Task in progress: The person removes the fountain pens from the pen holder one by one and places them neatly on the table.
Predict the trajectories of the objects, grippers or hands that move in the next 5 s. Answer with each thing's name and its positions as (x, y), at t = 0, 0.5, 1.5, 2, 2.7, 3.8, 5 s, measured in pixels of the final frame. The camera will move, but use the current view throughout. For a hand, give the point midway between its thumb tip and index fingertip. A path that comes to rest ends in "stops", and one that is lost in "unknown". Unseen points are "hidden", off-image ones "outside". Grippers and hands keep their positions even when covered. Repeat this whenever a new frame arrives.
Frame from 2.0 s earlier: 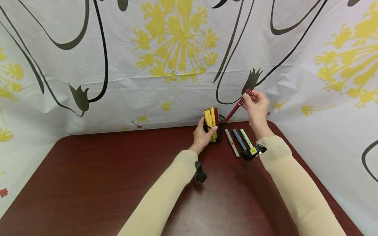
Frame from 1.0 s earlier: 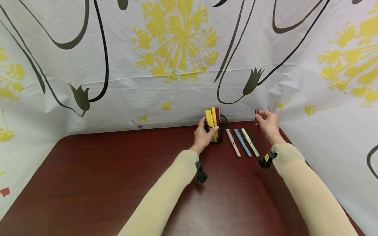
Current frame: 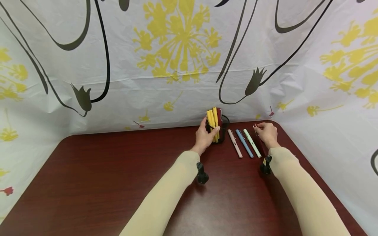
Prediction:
right hand: (260, 127) (258, 128) (256, 130) (257, 130) (257, 128) (227, 110) (223, 112)

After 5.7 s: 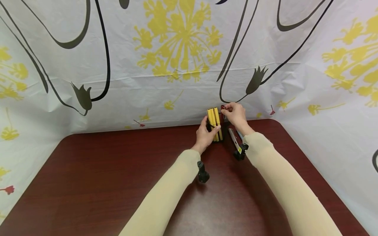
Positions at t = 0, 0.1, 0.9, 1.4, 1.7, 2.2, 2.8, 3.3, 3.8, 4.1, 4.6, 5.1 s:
red fountain pen: (223, 119) (224, 118) (228, 110) (238, 107) (247, 109) (257, 120) (263, 129) (266, 135) (266, 138) (266, 139) stops
right hand: (227, 110) (228, 109) (236, 98) (250, 94) (258, 97) (263, 105) (265, 116) (266, 123) (265, 126) (264, 127) (263, 129) (262, 130)

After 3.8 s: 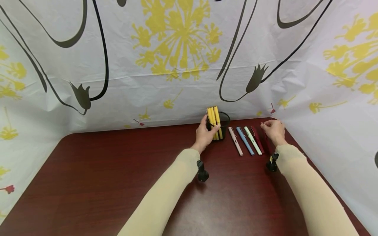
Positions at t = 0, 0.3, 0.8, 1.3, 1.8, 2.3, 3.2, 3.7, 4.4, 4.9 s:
right hand: (266, 125) (264, 126) (263, 128) (262, 129) (263, 128) (264, 129) (248, 107) (228, 107) (222, 110) (219, 112)

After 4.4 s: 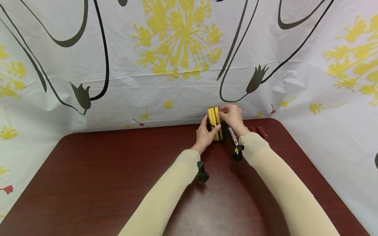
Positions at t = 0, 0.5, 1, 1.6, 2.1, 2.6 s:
yellow fountain pen: (219, 122) (218, 122) (218, 122) (219, 121) (224, 114) (232, 105)
right hand: (222, 111) (220, 112) (219, 113) (221, 112) (229, 104) (241, 95)

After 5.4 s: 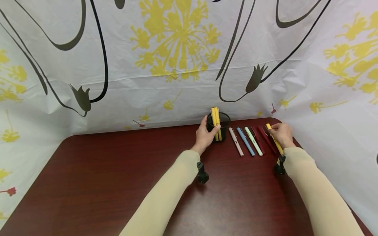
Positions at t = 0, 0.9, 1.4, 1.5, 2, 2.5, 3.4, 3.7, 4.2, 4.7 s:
right hand: (274, 129) (273, 130) (273, 129) (273, 129) (273, 129) (273, 129) (273, 129) (273, 129) (271, 121) (239, 106)

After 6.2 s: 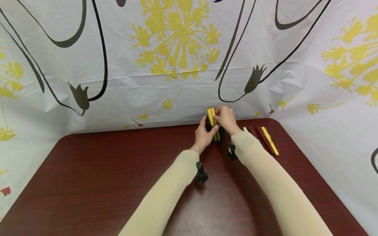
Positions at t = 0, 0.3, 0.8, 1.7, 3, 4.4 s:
yellow fountain pen: (216, 123) (216, 122) (216, 122) (220, 118) (255, 112) (278, 139)
right hand: (219, 115) (219, 115) (219, 116) (223, 108) (259, 102) (279, 130)

